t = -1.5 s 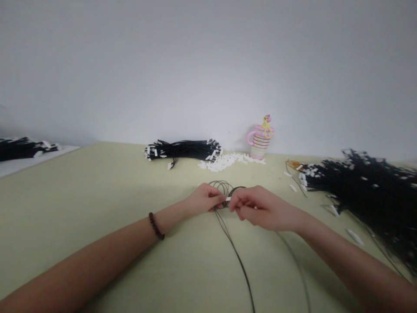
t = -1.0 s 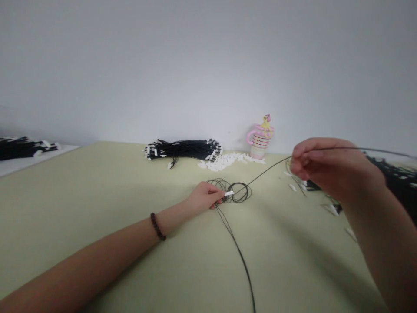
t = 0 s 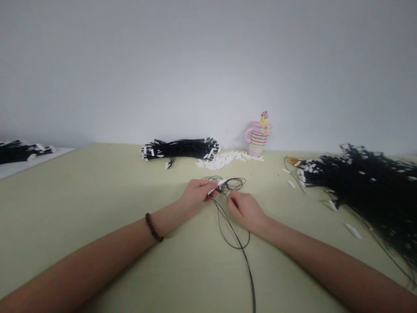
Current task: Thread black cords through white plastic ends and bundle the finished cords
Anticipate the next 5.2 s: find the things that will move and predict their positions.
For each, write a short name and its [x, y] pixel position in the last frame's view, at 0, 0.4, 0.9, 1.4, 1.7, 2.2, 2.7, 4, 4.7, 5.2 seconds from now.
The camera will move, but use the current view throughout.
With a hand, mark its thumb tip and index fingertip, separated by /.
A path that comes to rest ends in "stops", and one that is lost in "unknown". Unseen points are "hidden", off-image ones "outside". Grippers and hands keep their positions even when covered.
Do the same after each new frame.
small bunch of black cords with white plastic ends: [222, 186] [224, 187] [224, 188] [224, 187] [226, 190] [228, 190] [228, 190] [234, 211] [226, 189] [226, 189]
left hand: [219, 183]/[220, 190] [221, 184]/[220, 192] [221, 184]/[221, 192] [221, 185]/[221, 193] [224, 191]/[224, 199] [225, 194]/[224, 204] [226, 193]/[225, 203] [228, 208]/[223, 217] [221, 189]/[219, 198] [221, 188]/[219, 198]
right hand: [229, 198]/[231, 205] [228, 200]/[229, 206] [228, 200]/[229, 205] [227, 199]/[228, 204] [226, 201]/[227, 205] [226, 202]/[227, 206] [227, 200]/[228, 206] [235, 187]/[230, 172] [220, 208]/[223, 214] [215, 213]/[223, 220]

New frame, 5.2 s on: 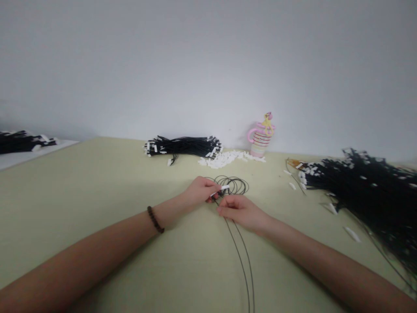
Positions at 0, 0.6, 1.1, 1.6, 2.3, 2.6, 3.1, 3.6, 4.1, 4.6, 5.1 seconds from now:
right hand: [217, 210]/[224, 218] [337, 142]/[322, 156] [276, 156]/[269, 151] [222, 197]/[225, 204] [224, 197]/[225, 205] [224, 195]/[224, 205] [226, 194]/[225, 203] [226, 192]/[225, 202] [226, 193]/[225, 202] stops

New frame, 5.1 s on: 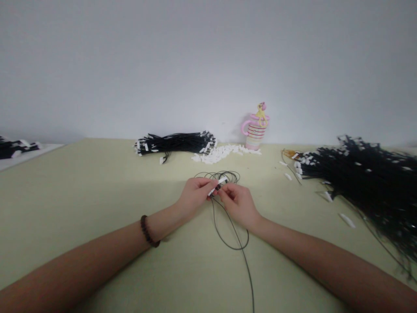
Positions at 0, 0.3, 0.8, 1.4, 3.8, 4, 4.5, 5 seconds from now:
small bunch of black cords with white plastic ends: [220, 183] [221, 183] [219, 181] [229, 199] [221, 183] [216, 182] [219, 186] [219, 186]
left hand: [219, 181]/[220, 189] [220, 182]/[220, 191] [218, 177]/[218, 185] [212, 183]/[212, 194] [216, 179]/[214, 188] [216, 177]/[214, 185] [218, 180]/[217, 187] [217, 180]/[217, 188]
right hand: [221, 192]/[218, 198] [221, 193]/[218, 198] [220, 192]/[223, 199] [223, 197]/[217, 199] outside [220, 201]/[219, 197] [223, 196]/[227, 199] [223, 195]/[226, 199]

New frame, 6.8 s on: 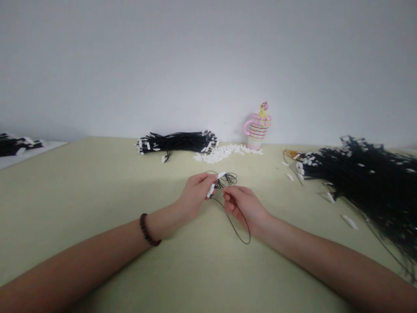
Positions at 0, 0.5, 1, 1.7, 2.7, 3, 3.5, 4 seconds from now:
small bunch of black cords with white plastic ends: [221, 183] [221, 184] [221, 185] [222, 186] [222, 186] [221, 186] [210, 164] [234, 223]
left hand: [219, 175]/[218, 185] [220, 179]/[219, 188] [220, 180]/[220, 189] [222, 183]/[220, 193] [222, 182]/[222, 192] [220, 180]/[219, 189] [204, 149]/[201, 154] [230, 200]/[221, 208]
right hand: [224, 188]/[227, 194] [224, 190]/[227, 197] [223, 191]/[227, 198] [221, 191]/[223, 198] [221, 190]/[224, 197] [222, 191]/[225, 198] [221, 200]/[218, 201] [227, 197]/[222, 196]

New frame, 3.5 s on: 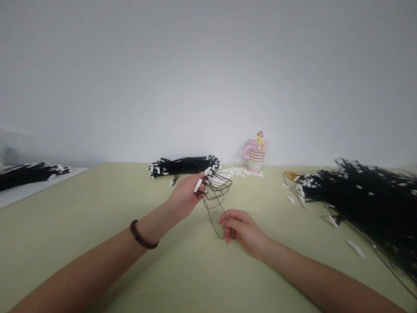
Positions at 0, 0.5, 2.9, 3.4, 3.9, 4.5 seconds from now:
small bunch of black cords with white plastic ends: [213, 188] [234, 244] [164, 206] [183, 152] [189, 159] hidden
left hand: [208, 175]/[206, 179] [228, 220]/[221, 228] [87, 162]/[89, 151] unknown
right hand: [223, 223]/[221, 224] [228, 219]/[224, 218] [209, 240]/[205, 236] [221, 167]/[216, 165] [219, 177]/[216, 176] [284, 202]/[282, 201]

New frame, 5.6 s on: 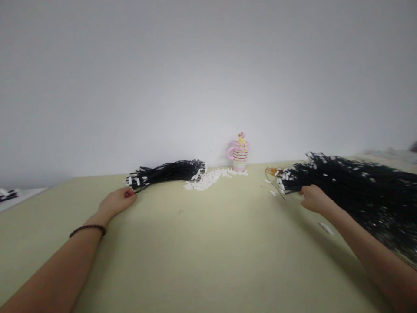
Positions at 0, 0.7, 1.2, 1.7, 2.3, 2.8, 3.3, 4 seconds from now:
left hand: [137, 196]/[133, 198] [136, 195]/[133, 198] [136, 196]/[132, 199] [136, 195]/[133, 198] [136, 195]/[133, 198] [146, 194]/[143, 198] stops
right hand: [305, 200]/[300, 199] [319, 190]/[325, 186] [315, 181]/[314, 181] [328, 183]/[335, 183] [334, 168]/[330, 170] unknown

